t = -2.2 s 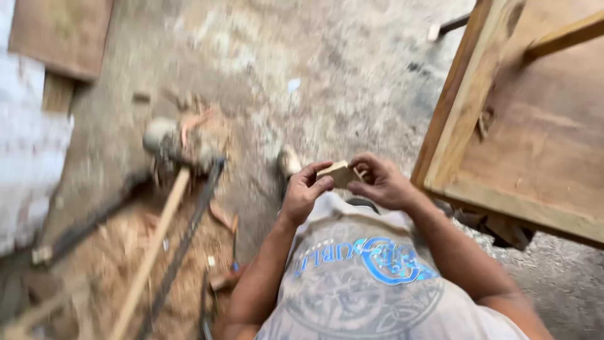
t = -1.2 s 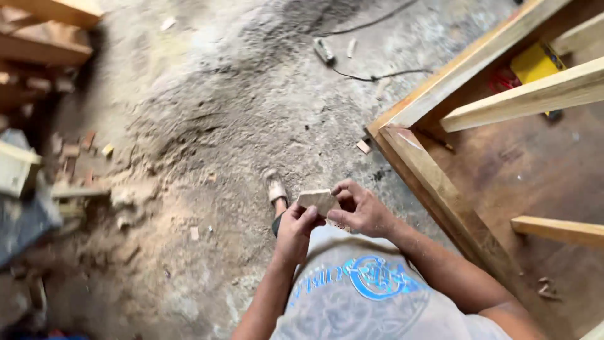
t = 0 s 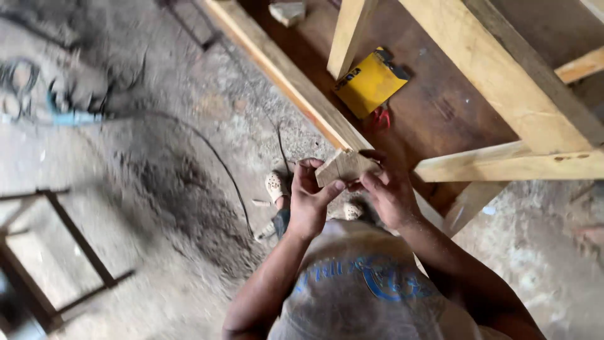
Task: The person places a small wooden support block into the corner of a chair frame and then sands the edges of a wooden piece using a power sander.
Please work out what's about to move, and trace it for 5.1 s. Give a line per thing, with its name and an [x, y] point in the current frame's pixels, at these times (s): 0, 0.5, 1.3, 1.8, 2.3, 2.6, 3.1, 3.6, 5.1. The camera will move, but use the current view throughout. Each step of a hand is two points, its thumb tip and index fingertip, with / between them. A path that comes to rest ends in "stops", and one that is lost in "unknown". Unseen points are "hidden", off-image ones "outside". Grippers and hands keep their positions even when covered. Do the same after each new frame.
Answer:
small wooden corner block: [345, 168] [380, 109] outside outside outside outside outside outside outside
left hand: [342, 182]/[323, 160] [317, 116]/[323, 80] outside outside outside outside outside outside outside
right hand: [368, 176]/[362, 151] [387, 124]/[391, 111] outside outside outside outside outside outside outside

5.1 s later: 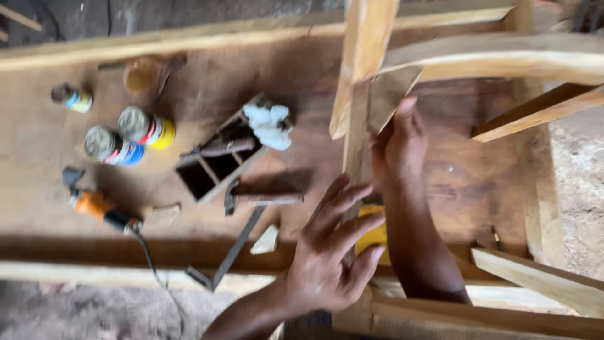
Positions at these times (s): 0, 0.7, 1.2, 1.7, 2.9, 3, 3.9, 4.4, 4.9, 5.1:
small wooden corner block: [391, 94] [284, 271] outside outside [49, 228] [58, 227] [17, 237] [17, 237] [36, 267] [33, 266]
orange angle grinder sander: [96, 207] [96, 207] [96, 207] [96, 207] [72, 266] [87, 277] [96, 268] [82, 298] [87, 336] [76, 327]
left hand: [379, 250]/[377, 218] [267, 271]/[267, 257] outside outside [92, 230]/[78, 216] [99, 230]/[86, 215] [102, 332]/[101, 323] [87, 252]/[75, 230] [94, 248]/[105, 246] [95, 252]/[101, 248]
right hand: [414, 100]/[389, 96] [411, 186]/[400, 194] [263, 334]/[259, 318] outside [61, 296]/[87, 269] [76, 306]/[100, 281] [88, 287]/[99, 277] [75, 314]/[97, 301] outside outside/[85, 339]

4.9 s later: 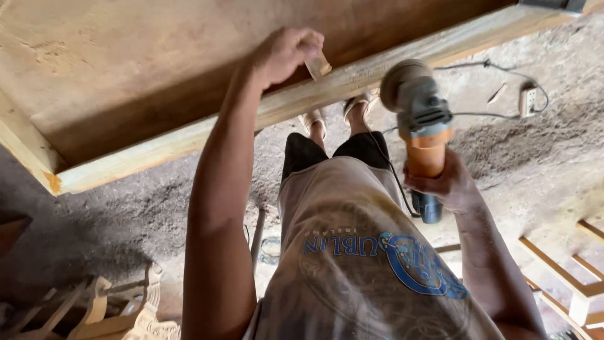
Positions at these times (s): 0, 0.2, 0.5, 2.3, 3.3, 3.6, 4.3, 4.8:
small wooden corner block: [317, 62] [319, 58] [319, 61] hidden [305, 77] stops
orange angle grinder sander: [424, 142] [389, 143] [371, 142] [371, 169] [345, 155] [341, 155] [346, 153] [341, 158]
left hand: [317, 43]/[318, 42] [324, 48]/[319, 45] [324, 52]/[311, 54] [322, 144]/[323, 136] [315, 69]/[315, 55] stops
right hand: [408, 180]/[412, 162] [382, 184]/[383, 162] [374, 182]/[372, 153] [380, 186]/[386, 161] [350, 192]/[348, 160] [344, 192]/[343, 161] [342, 191]/[344, 168] [340, 194]/[341, 168]

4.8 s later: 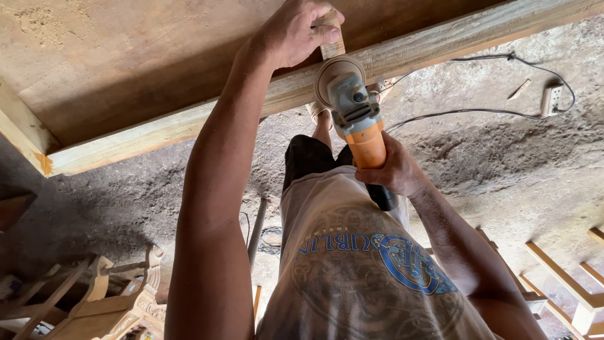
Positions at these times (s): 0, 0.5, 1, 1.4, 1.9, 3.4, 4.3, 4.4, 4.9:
small wooden corner block: [330, 37] [331, 37] [332, 37] [331, 38] [297, 22] [221, 85] outside outside outside
orange angle grinder sander: [361, 135] [368, 132] [367, 132] [359, 140] [456, 114] outside outside stops
left hand: [338, 34]/[337, 19] [338, 34]/[338, 20] [338, 33]/[339, 20] [338, 32]/[334, 18] [284, 39]/[286, 12] [239, 103]/[204, 77] outside outside outside
right hand: [356, 176]/[358, 148] [357, 172]/[361, 149] [355, 173]/[359, 147] [352, 178]/[355, 150] [424, 160]/[428, 131] outside outside outside outside

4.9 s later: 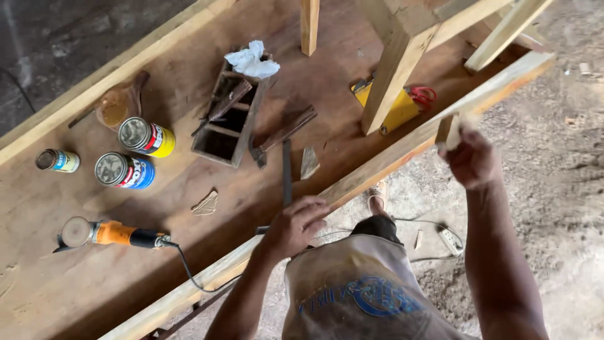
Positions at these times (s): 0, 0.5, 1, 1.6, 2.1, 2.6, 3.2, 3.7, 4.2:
small wooden corner block: [451, 131] outside outside outside outside outside outside outside outside
left hand: [326, 225]/[327, 210] outside outside outside outside outside outside stops
right hand: [465, 132]/[454, 123] outside outside outside outside outside outside outside outside

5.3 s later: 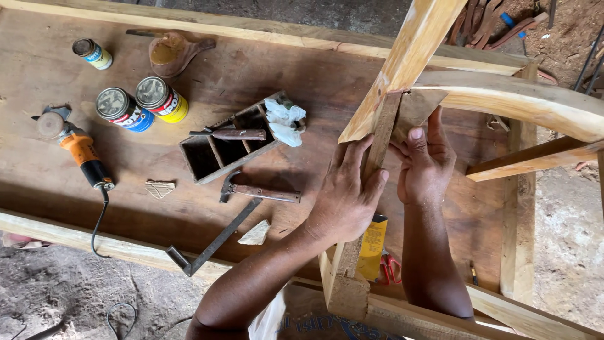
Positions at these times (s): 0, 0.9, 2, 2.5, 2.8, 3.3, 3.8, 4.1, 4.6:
small wooden corner block: [415, 111] [416, 111] [410, 118] [398, 130] [397, 129] [398, 128] [398, 127] [405, 134] [419, 110]
right hand: [417, 128]/[432, 102] [415, 128]/[432, 103] [417, 137]/[429, 117] [395, 146]/[412, 125] [393, 146]/[410, 124] [392, 145]/[412, 125] [392, 146]/[413, 124] [400, 153]/[428, 131] [415, 130]/[443, 108]

